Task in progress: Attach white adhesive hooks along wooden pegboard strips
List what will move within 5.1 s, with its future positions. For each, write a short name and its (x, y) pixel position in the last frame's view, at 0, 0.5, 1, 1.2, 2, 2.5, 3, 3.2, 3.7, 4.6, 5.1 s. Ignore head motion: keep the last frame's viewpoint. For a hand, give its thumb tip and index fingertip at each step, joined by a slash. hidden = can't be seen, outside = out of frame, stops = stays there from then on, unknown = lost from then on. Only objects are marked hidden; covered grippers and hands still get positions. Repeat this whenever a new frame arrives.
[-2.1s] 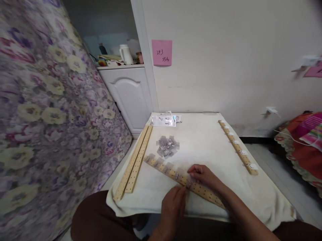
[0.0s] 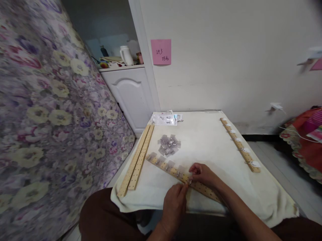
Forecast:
translucent adhesive hook: hidden hidden hidden hidden (167, 145) (203, 171) (208, 185) stops
left hand: (181, 196)/(189, 185) (180, 197)/(188, 184) (181, 197)/(188, 185) (178, 186)/(182, 179) (171, 152)/(171, 153) (195, 172)/(197, 175) (201, 204)/(203, 210) (201, 204)/(204, 208) (199, 206)/(205, 193) (199, 206)/(206, 195) (201, 204)/(207, 196)
right hand: (192, 180)/(191, 173) (192, 180)/(191, 174) (194, 170)/(194, 168) (196, 168)/(196, 167) (196, 166)/(195, 165) (204, 167)/(204, 167) (208, 181)/(209, 183) (207, 181)/(207, 182) (207, 181)/(205, 182) (206, 184)/(205, 183) (207, 186)/(205, 180)

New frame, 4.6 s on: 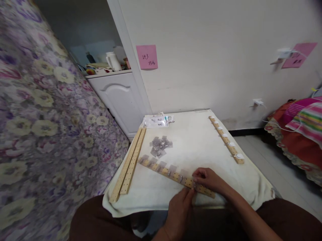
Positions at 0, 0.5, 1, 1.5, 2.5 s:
left hand: (189, 202)/(196, 192) (190, 200)/(196, 192) (191, 200)/(197, 192) (188, 202)/(195, 190) (168, 200)/(174, 197)
right hand: (196, 180)/(194, 180) (196, 183)/(195, 178) (196, 183)/(195, 177) (202, 180)/(203, 179) (198, 202)/(201, 201)

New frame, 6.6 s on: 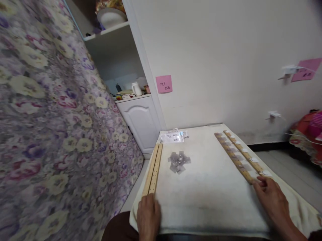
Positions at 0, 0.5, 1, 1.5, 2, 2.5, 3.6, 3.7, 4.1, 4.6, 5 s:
wooden pegboard strip: (156, 172) (157, 171) (157, 167) (211, 194) (209, 200) (204, 196) (200, 196) (200, 197) (202, 200) stops
translucent adhesive hook: hidden hidden hidden hidden hidden hidden (181, 169) (180, 174) (165, 196) (169, 194) (165, 193)
left hand: (156, 201)/(156, 197) (153, 194)/(150, 195) (151, 187)/(149, 187) (171, 213)/(175, 202) (171, 203)/(177, 193) (170, 200)/(172, 189) (161, 204)/(165, 189) (162, 202)/(166, 189) (167, 202)/(166, 193) (165, 201)/(164, 192) (159, 207)/(158, 199)
right hand: (253, 180)/(257, 178) (224, 192)/(221, 188) (223, 191)/(220, 188) (256, 178)/(242, 176) (253, 197)/(253, 195) (254, 195)/(257, 193) (180, 171)/(182, 174) (180, 173)/(182, 176) (168, 196)/(167, 198) (171, 192)/(172, 193) (165, 191)/(165, 193)

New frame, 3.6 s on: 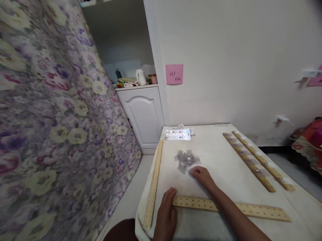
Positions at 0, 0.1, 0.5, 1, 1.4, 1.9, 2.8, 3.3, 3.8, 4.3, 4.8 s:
wooden pegboard strip: (230, 208) (230, 208) (231, 208) (232, 209) (232, 209) (234, 210) (227, 206) (225, 214) (222, 214) stops
translucent adhesive hook: (192, 170) (191, 175) (176, 200) (180, 197) (175, 197) (174, 199) (175, 198) (176, 188) stops
left hand: (171, 209)/(176, 192) (172, 207)/(177, 193) (179, 207)/(178, 197) (177, 206)/(175, 196) (170, 214)/(169, 204) (173, 209)/(174, 205) (175, 208)/(174, 202) (175, 197)/(174, 191) stops
right hand: (191, 172)/(193, 175) (192, 175)/(193, 178) (180, 201)/(179, 203) (182, 196)/(183, 196) (175, 194)/(175, 196) (176, 193)/(174, 196) (229, 215)/(223, 205) (227, 223)/(226, 216) (184, 185)/(182, 180) (181, 186)/(180, 184) (182, 185)/(181, 183)

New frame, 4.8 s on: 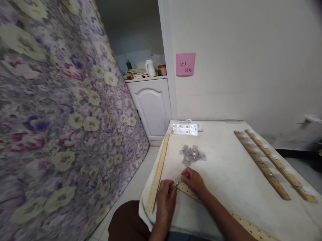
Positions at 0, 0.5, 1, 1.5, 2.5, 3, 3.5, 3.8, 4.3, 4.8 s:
translucent adhesive hook: hidden hidden hidden hidden (189, 165) (189, 170) (191, 194) (194, 199) (202, 211) (191, 189)
left hand: (175, 188)/(175, 184) (173, 188)/(177, 185) (172, 190)/(177, 186) (172, 191)/(178, 186) (171, 189)/(175, 184) (171, 189)/(173, 184) (185, 191)/(190, 200) (189, 196)/(191, 208) (200, 205)/(196, 214) (186, 202)/(189, 202)
right hand: (184, 178)/(183, 176) (184, 178)/(183, 176) (184, 178)/(183, 176) (180, 180)/(182, 177) (191, 166)/(190, 166) (193, 172)/(194, 175) (200, 198)/(197, 201) (208, 197)/(202, 198) (203, 211)/(201, 204) (197, 187)/(195, 184)

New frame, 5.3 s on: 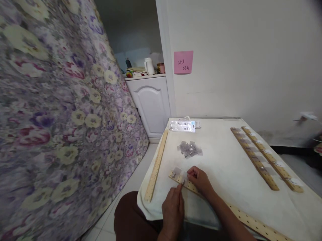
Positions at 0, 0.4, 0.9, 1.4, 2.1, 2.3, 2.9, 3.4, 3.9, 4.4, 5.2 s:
translucent adhesive hook: hidden hidden hidden hidden hidden hidden hidden (194, 153) (194, 154) (203, 182) (202, 196)
left hand: (179, 196)/(182, 185) (178, 198)/(183, 185) (178, 199)/(184, 186) (178, 199)/(183, 186) (178, 199)/(183, 185) (178, 198)/(183, 185) (178, 195)/(182, 188) (178, 200)/(185, 193) (178, 201)/(185, 195) (184, 198)/(186, 192) (205, 201)/(199, 195)
right hand: (190, 177)/(189, 176) (191, 177)/(190, 177) (191, 177)/(190, 177) (188, 177)/(189, 177) (186, 180)/(188, 176) (186, 180)/(188, 176) (190, 173)/(190, 175) (195, 157)/(193, 155) (192, 156)/(192, 158) (203, 182)/(204, 186) (209, 195)/(205, 190)

